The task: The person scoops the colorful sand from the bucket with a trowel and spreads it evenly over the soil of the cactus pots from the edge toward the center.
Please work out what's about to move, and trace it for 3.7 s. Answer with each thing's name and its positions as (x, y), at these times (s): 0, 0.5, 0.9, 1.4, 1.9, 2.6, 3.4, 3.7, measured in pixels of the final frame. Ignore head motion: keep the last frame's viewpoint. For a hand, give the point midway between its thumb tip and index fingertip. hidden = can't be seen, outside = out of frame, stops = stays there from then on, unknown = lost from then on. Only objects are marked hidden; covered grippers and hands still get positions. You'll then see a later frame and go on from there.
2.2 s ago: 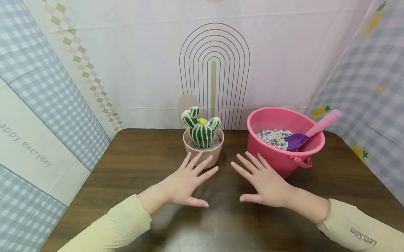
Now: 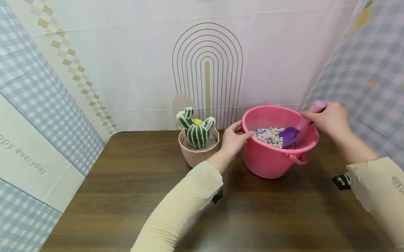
purple trowel with pink handle: (301, 126) (295, 117) (295, 127) (287, 131) (284, 125) (294, 118) (295, 117) (291, 117)
left hand: (249, 125) (250, 125) (249, 125) (250, 126) (249, 126) (249, 126) (229, 127) (212, 131)
right hand: (308, 115) (302, 109) (300, 118) (293, 120) (297, 113) (312, 107) (313, 107) (309, 105)

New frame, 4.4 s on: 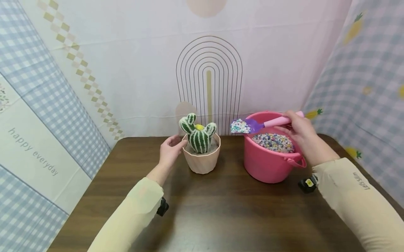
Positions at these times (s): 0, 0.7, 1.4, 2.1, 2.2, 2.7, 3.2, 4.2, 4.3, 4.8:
purple trowel with pink handle: (268, 124) (253, 124) (244, 125) (243, 124) (243, 123) (245, 121) (256, 116) (296, 110) (296, 111) (301, 116)
left hand: (184, 138) (186, 143) (187, 142) (187, 142) (187, 142) (187, 142) (186, 142) (231, 134) (235, 134) (249, 132)
right hand: (283, 113) (266, 112) (255, 113) (253, 112) (254, 111) (256, 109) (272, 103) (310, 94) (310, 95) (304, 104)

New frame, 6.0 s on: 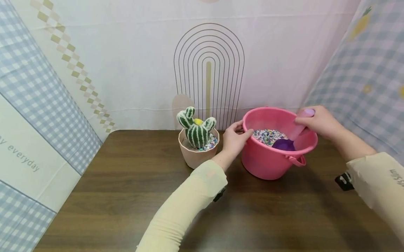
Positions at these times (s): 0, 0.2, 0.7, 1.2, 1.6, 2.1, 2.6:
purple trowel with pink handle: (294, 134) (288, 132) (281, 126) (288, 121) (294, 120) stops
left hand: (250, 124) (249, 125) (250, 125) (250, 125) (250, 125) (249, 125) (239, 127)
right hand: (296, 122) (294, 117) (294, 113) (305, 109) (313, 109) stops

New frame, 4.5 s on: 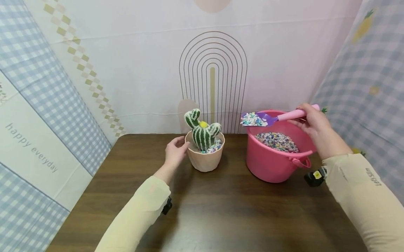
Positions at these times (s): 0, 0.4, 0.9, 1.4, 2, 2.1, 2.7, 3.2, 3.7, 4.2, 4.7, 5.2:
purple trowel with pink handle: (282, 117) (281, 117) (274, 119) (262, 118) (258, 118) (257, 118) (256, 119) (256, 119) (254, 116) (256, 116) (265, 113) (288, 108)
left hand: (189, 140) (193, 143) (195, 140) (195, 139) (195, 138) (195, 138) (196, 142) (194, 138) (194, 137) (194, 137) (194, 140) (218, 144)
right hand: (298, 106) (299, 106) (290, 108) (275, 107) (272, 106) (272, 106) (271, 105) (269, 106) (268, 103) (270, 102) (279, 100) (306, 93)

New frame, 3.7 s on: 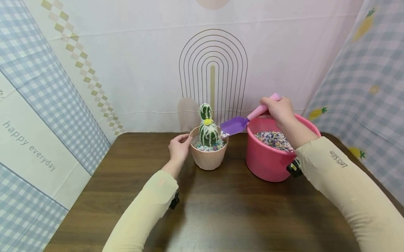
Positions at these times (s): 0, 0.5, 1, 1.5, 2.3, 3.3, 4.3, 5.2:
purple trowel with pink handle: (251, 116) (253, 116) (262, 113) (285, 108) (307, 114) (292, 134) (286, 130) (296, 124)
left hand: (192, 136) (192, 136) (191, 139) (215, 143) (256, 138) (253, 128) stops
right hand: (265, 103) (267, 102) (276, 101) (302, 94) (318, 102) (294, 123) (300, 117) unknown

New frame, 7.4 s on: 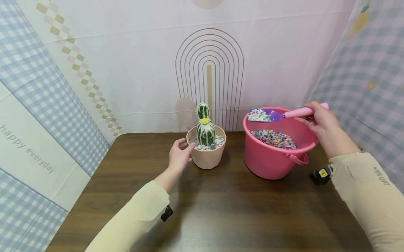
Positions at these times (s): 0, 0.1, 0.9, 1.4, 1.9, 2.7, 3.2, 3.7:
purple trowel with pink handle: (288, 115) (288, 115) (284, 115) (272, 117) (260, 115) (254, 114) (253, 114) (251, 115)
right hand: (307, 104) (307, 104) (301, 104) (287, 106) (274, 104) (268, 102) (267, 102) (264, 101)

